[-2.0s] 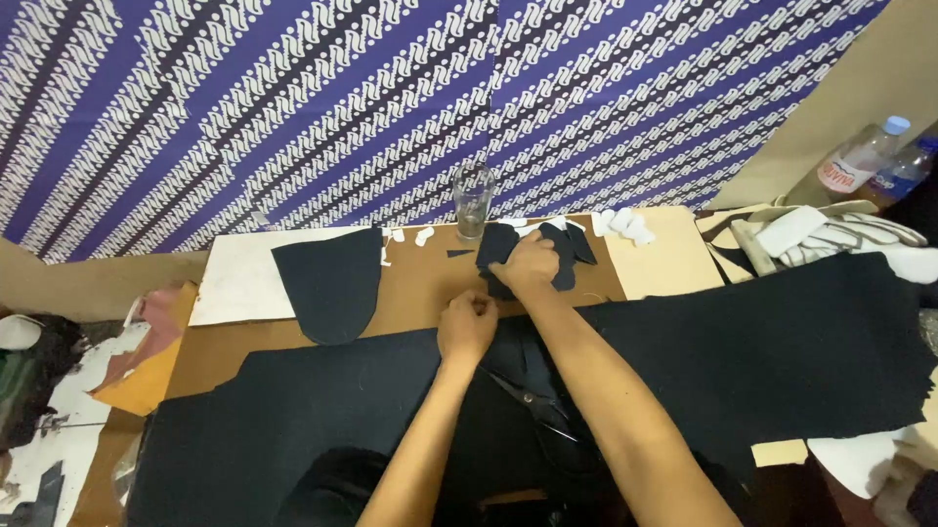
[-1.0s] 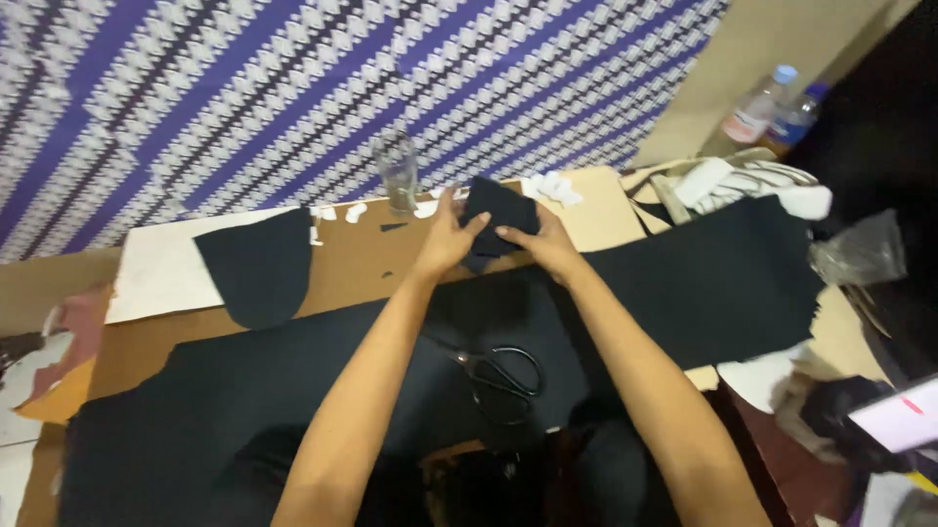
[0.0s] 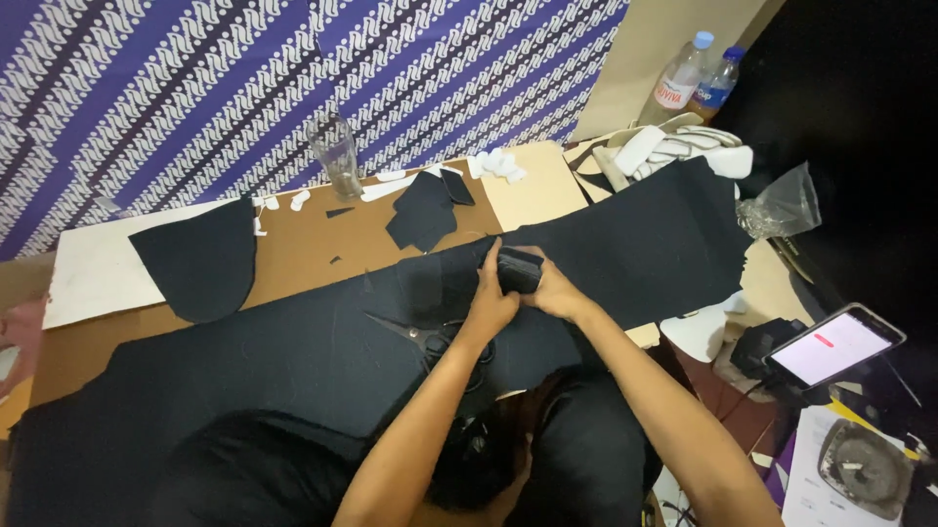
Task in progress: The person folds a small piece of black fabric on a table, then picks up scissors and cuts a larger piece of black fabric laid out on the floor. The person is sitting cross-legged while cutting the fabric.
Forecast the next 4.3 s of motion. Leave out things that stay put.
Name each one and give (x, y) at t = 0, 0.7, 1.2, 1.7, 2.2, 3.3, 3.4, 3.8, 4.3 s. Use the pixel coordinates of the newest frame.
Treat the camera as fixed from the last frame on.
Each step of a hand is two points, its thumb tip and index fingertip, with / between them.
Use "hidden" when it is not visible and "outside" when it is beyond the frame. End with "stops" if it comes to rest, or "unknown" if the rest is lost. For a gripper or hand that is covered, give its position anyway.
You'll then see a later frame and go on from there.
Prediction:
stack of small black fabric pieces: (517, 271) (512, 270) (517, 274) (495, 247) (444, 251) (390, 268) (387, 269) (344, 272) (380, 274)
left hand: (511, 295)/(498, 242) (514, 294)/(478, 246) (520, 298)/(521, 245) (505, 261)/(482, 238) (419, 250)/(416, 241) (385, 264)/(395, 265) (383, 263)/(391, 262) (344, 258)/(340, 270) (379, 267)/(381, 269)
right hand: (511, 303)/(513, 255) (510, 297)/(520, 255) (518, 298)/(510, 261) (483, 284)/(493, 238) (454, 247)/(472, 221) (415, 265)/(433, 254) (416, 262)/(430, 253) (429, 262)/(447, 242) (421, 272)/(429, 251)

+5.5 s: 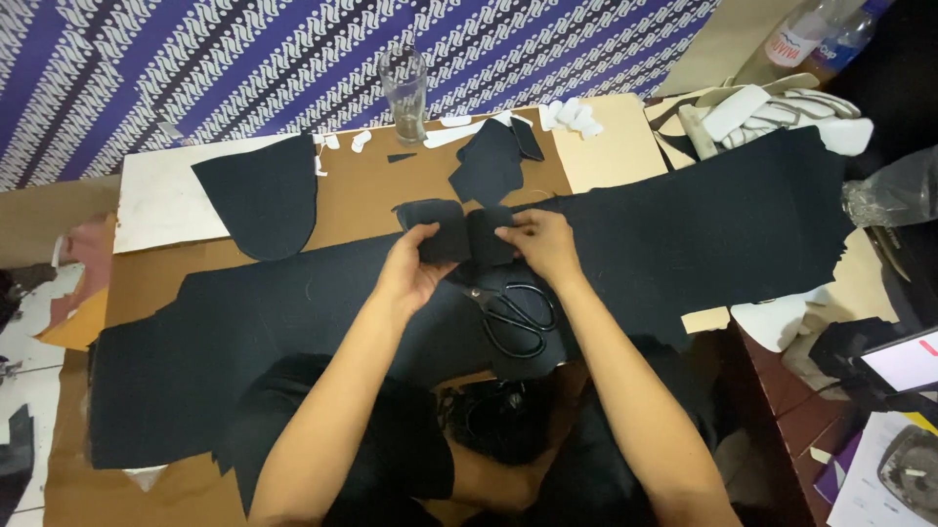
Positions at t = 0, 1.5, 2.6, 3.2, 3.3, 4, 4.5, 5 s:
stack of small black fabric pieces: (434, 230) (459, 224) (459, 226) (431, 233) (435, 234) (448, 221) (420, 215) (433, 225)
left hand: (439, 218)/(433, 225) (459, 216)/(460, 219) (456, 218)/(462, 220) (436, 221)/(431, 233) (442, 221)/(436, 231) (460, 211)/(464, 212) (426, 208)/(430, 213) (436, 220)/(453, 224)
right hand: (500, 232)/(514, 218) (491, 218)/(503, 214) (480, 229)/(497, 220) (496, 233)/(513, 223) (499, 233)/(514, 223) (481, 222)/(495, 210) (516, 213)/(526, 209) (498, 237)/(512, 226)

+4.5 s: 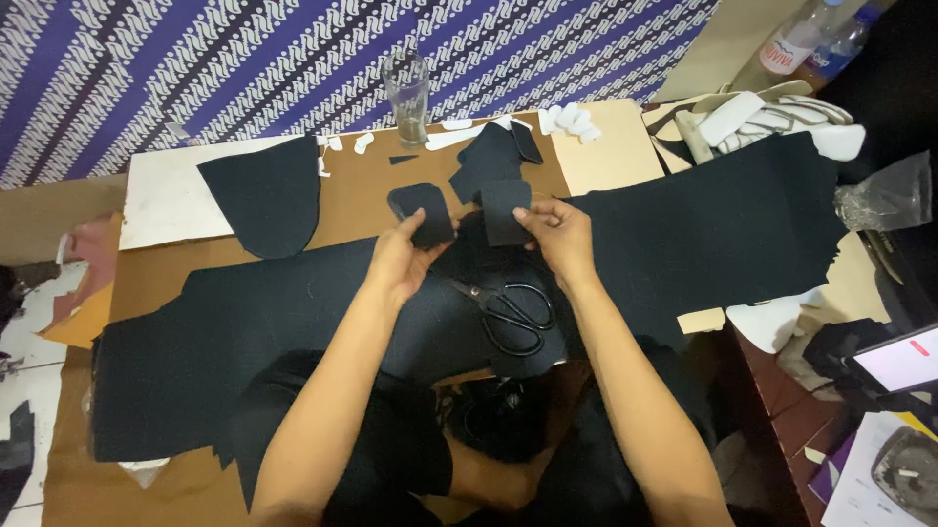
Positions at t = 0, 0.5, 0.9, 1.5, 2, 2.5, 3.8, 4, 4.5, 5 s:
stack of small black fabric pieces: (421, 214) (433, 224) (462, 225) (453, 218) (424, 211) (466, 223) (464, 219) (464, 220) (397, 194) (477, 235)
left hand: (426, 206)/(431, 212) (436, 218)/(453, 223) (466, 227)/(476, 228) (436, 209)/(450, 211) (412, 198)/(437, 200) (463, 227)/(475, 224) (443, 217)/(465, 217) (451, 223)/(470, 223) (384, 200)/(387, 202) (403, 201)/(404, 204)
right hand: (515, 212)/(525, 208) (497, 236)/(511, 226) (468, 233)/(492, 213) (497, 211)/(513, 207) (496, 231)/(511, 220) (476, 226)/(499, 214) (475, 228)/(497, 207) (476, 229)/(503, 209) (498, 225)/(512, 219) (495, 235)/(520, 216)

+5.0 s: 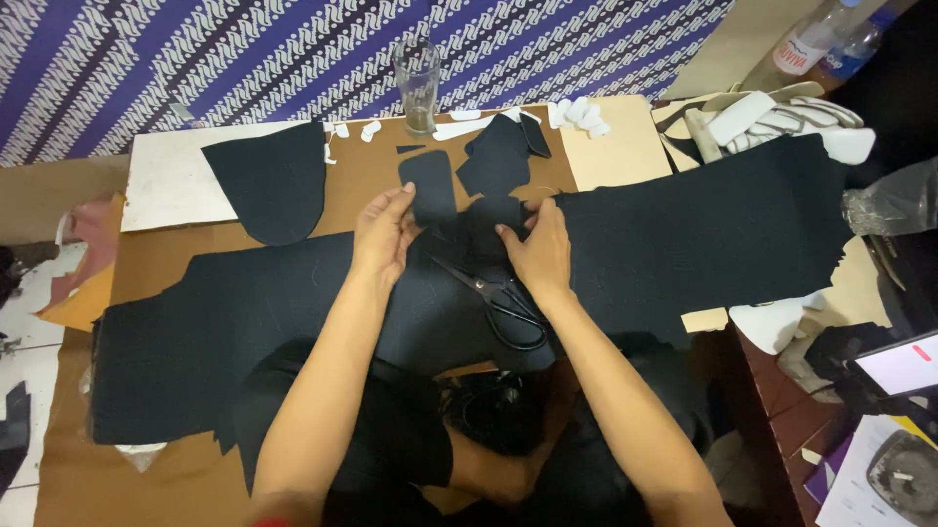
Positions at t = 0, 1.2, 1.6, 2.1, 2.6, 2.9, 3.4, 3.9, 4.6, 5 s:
pair of small black fabric pieces: hidden hidden hidden (502, 148) (499, 144) (497, 147) (502, 155) (502, 212) (485, 197) (492, 218)
left hand: (412, 192)/(413, 195) (468, 191)/(459, 199) (477, 193)/(469, 206) (467, 202)/(458, 219) (415, 184)/(411, 198) (421, 189)/(414, 200) (472, 183)/(446, 157) (427, 181)/(425, 186) (478, 205)/(477, 208) (464, 206)/(459, 211)
right hand: (503, 230)/(529, 210) (511, 216)/(546, 196) (498, 231)/(521, 215) (500, 220)/(524, 214) (487, 157)/(534, 152) (483, 175)/(528, 158) (516, 153)/(533, 136) (495, 213)/(498, 174) (497, 201)/(507, 195) (506, 223)/(514, 219)

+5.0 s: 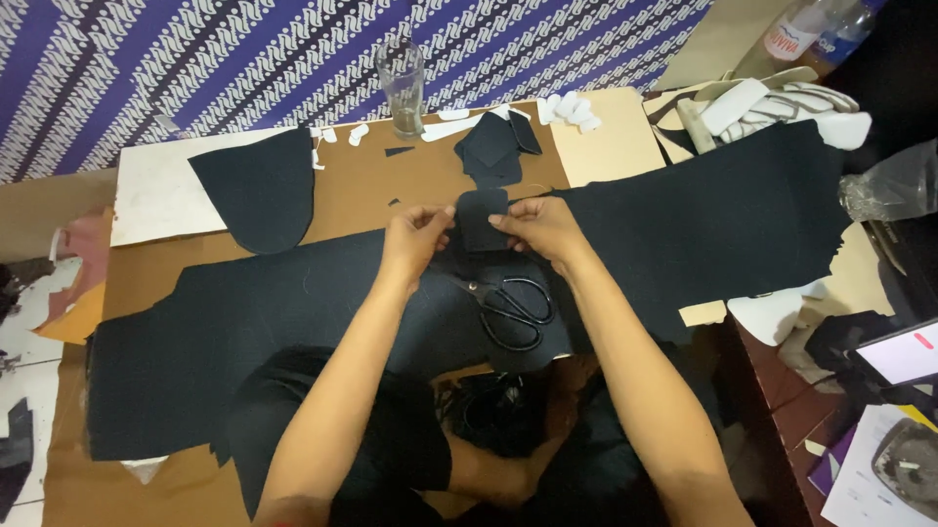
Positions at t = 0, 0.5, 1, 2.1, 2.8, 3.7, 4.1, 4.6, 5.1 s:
small black fabric piece: hidden hidden (491, 145) (509, 144) (500, 180) (490, 234) (496, 229) stops
left hand: (452, 209)/(448, 214) (456, 199)/(450, 206) (454, 189)/(453, 206) (495, 143)/(479, 133) (489, 169)/(477, 166) (473, 226)/(453, 225) (479, 175)/(470, 176) (492, 150)/(482, 136) (491, 153)/(481, 142)
right hand: (496, 224)/(504, 220) (491, 214)/(527, 194) (496, 185)/(499, 213) (526, 143)/(535, 149) (506, 169)/(513, 146) (509, 239)/(518, 228) (526, 189)/(538, 191) (510, 154)/(529, 149) (506, 159)/(530, 144)

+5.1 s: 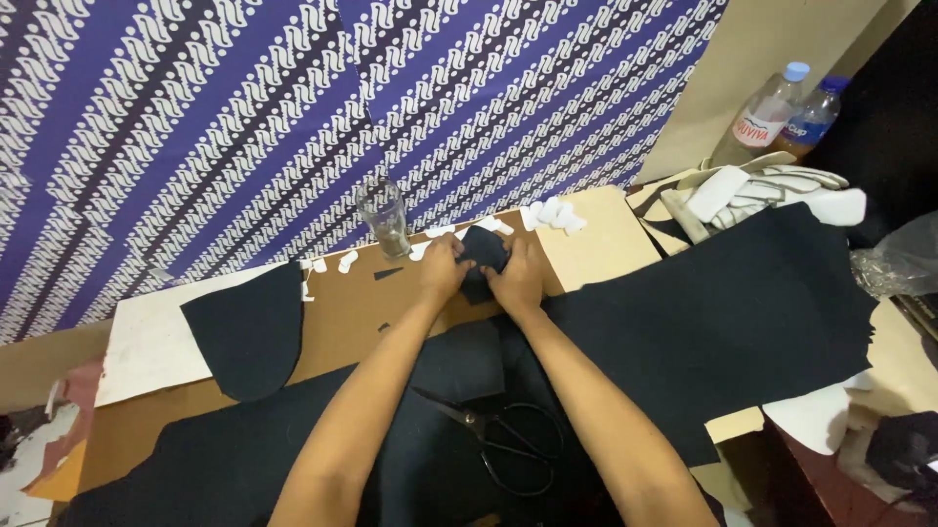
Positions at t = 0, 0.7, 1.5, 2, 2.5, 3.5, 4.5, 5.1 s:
small black fabric piece: (485, 249) (463, 285) (468, 354) (467, 353) (471, 349) (471, 349) hidden hidden
small black fabric piece: hidden hidden (472, 268) (472, 268) (472, 268) (481, 245) (464, 372) (467, 368)
left hand: (471, 262)/(459, 252) (456, 290)/(443, 290) (457, 362)/(446, 367) (454, 361)/(434, 360) (446, 299)/(436, 301) (465, 260)/(458, 252) (445, 367)/(437, 374) (451, 359)/(419, 335)
right hand: (484, 268)/(507, 250) (475, 277)/(487, 268) (486, 350)/(497, 338) (482, 347)/(499, 343) (502, 291)/(517, 301) (478, 263)/(487, 271) (488, 370)/(492, 365) (473, 362)/(501, 334)

